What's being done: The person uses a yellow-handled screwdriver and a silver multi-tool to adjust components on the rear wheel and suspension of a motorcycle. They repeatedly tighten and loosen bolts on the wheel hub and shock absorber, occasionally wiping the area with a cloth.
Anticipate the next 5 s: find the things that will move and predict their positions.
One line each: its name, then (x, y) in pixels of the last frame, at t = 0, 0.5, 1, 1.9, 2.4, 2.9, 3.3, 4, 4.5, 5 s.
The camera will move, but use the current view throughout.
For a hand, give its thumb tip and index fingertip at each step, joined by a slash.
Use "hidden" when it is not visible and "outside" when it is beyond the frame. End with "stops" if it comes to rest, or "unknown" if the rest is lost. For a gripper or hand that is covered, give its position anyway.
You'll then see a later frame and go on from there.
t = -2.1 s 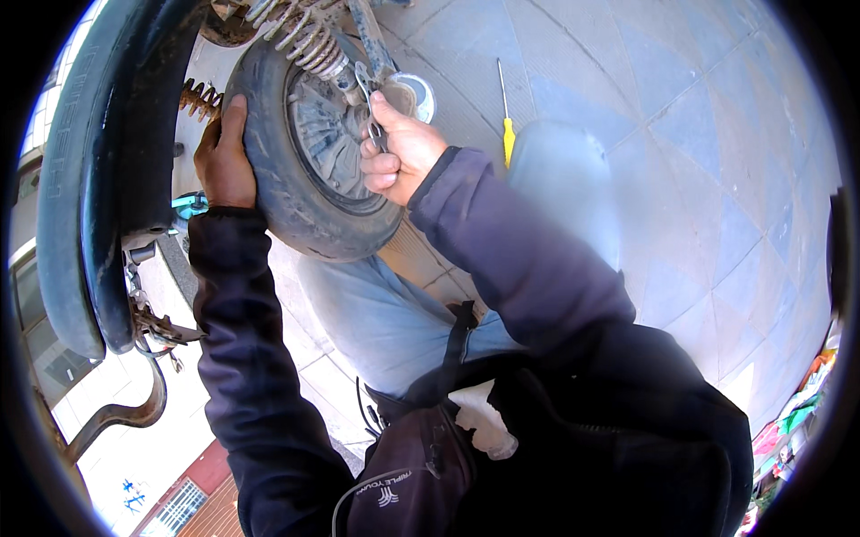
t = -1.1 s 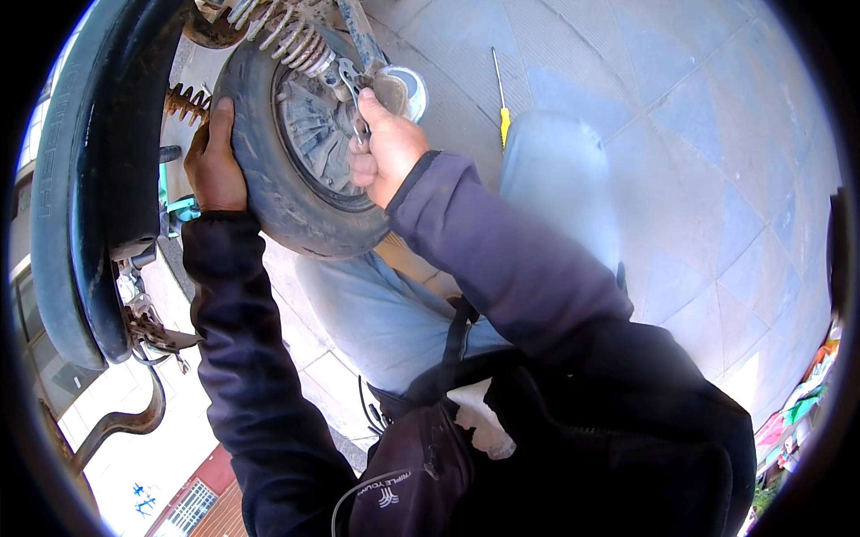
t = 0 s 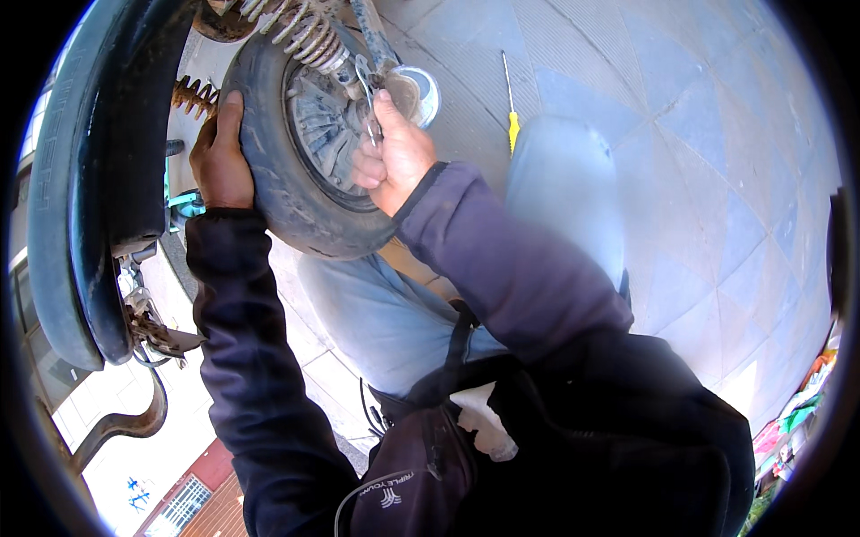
silver multi-hole wrench: (370, 101) (374, 104) (370, 105) (372, 103) (369, 104) (371, 102) (374, 98) (376, 96) (375, 96) (384, 86)
right hand: (384, 90)/(377, 126) (389, 92)/(380, 128) (388, 94)/(377, 127) (362, 111)/(364, 142) (364, 105)/(369, 124) (357, 107)/(370, 128) (356, 111)/(362, 123) (356, 111)/(362, 116) (360, 108)/(369, 117) (368, 97)/(377, 111)

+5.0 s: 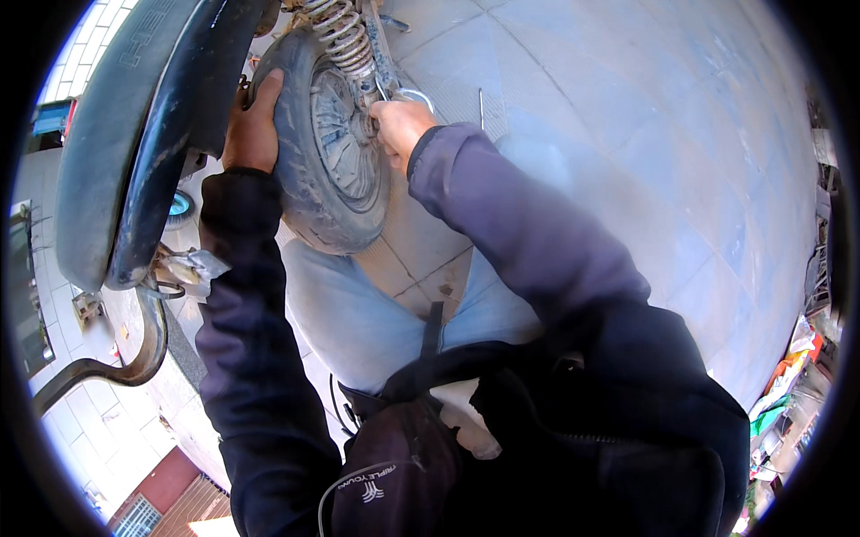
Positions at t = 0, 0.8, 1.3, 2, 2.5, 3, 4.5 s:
silver multi-hole wrench: (386, 103) (393, 63) (387, 105) (380, 115) (378, 112) stops
right hand: (371, 111)/(377, 123) (373, 75)/(376, 89) (380, 100)/(377, 128) (372, 108)/(374, 129) (358, 110)/(362, 144) (367, 118)/(369, 147) (375, 97)/(361, 131)

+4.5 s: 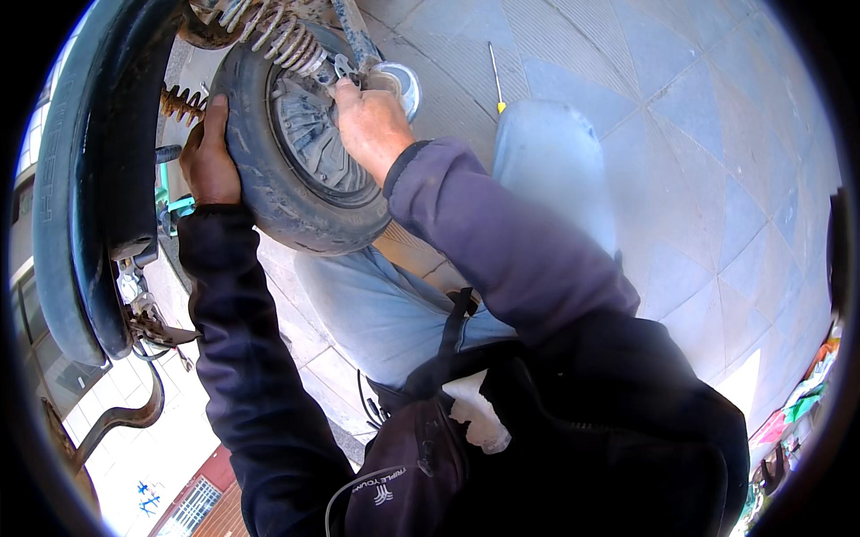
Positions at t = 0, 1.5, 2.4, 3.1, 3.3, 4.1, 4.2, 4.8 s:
silver multi-hole wrench: (352, 94) (361, 94) (385, 81) (380, 89) (373, 88) (362, 101) stops
right hand: (345, 82)/(345, 119) (349, 89)/(363, 120) (377, 92)/(391, 86) (388, 97)/(378, 105) (382, 99)/(378, 96) (363, 113)/(372, 99) (363, 113)/(370, 98) (360, 108)/(363, 103)

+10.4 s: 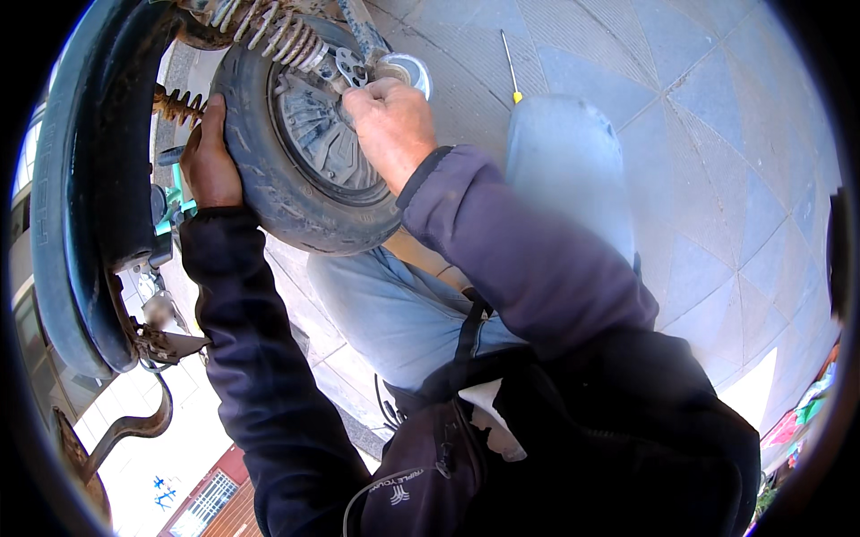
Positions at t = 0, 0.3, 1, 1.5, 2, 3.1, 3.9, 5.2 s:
silver multi-hole wrench: (360, 90) (358, 89) (355, 92) (349, 91) (361, 92) (369, 98) (365, 95) (380, 93)
right hand: (355, 95)/(361, 106) (354, 97)/(356, 109) (353, 84)/(352, 113) (352, 80)/(344, 117) (348, 93)/(354, 118) (363, 92)/(368, 125) (358, 89)/(362, 129) (369, 79)/(370, 113)

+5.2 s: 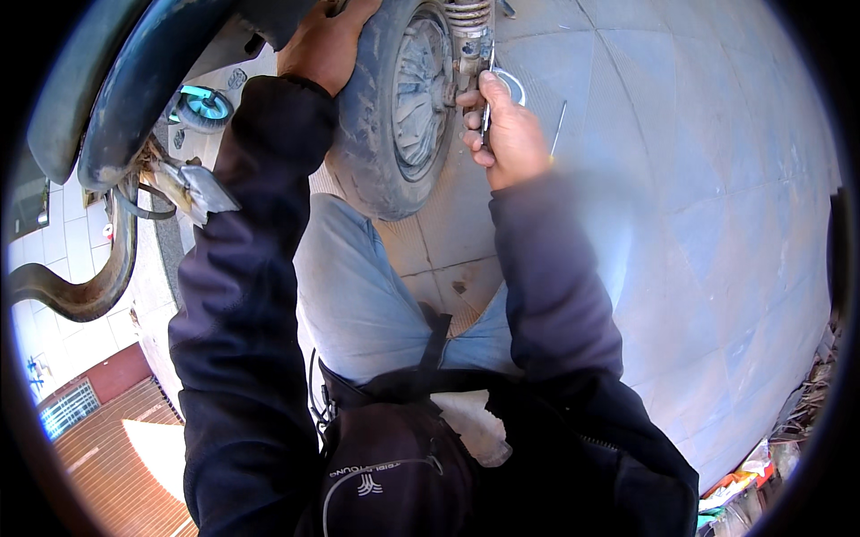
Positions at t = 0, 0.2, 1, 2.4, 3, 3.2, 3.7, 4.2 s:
silver multi-hole wrench: (489, 94) (490, 93) (473, 94) (474, 81) stops
left hand: outside/(358, 5) outside/(363, 4) (362, 5)/(341, 4) (349, 22)/(327, 35) (342, 19)/(325, 35) (344, 18)/(328, 35) (350, 17)/(331, 33) (359, 18)/(333, 35)
right hand: (490, 78)/(466, 104) (490, 75)/(467, 101) (480, 77)/(460, 106) (469, 83)/(452, 95) (466, 80)/(457, 94) (464, 80)/(456, 95) (454, 79)/(450, 95) (456, 83)/(449, 105)

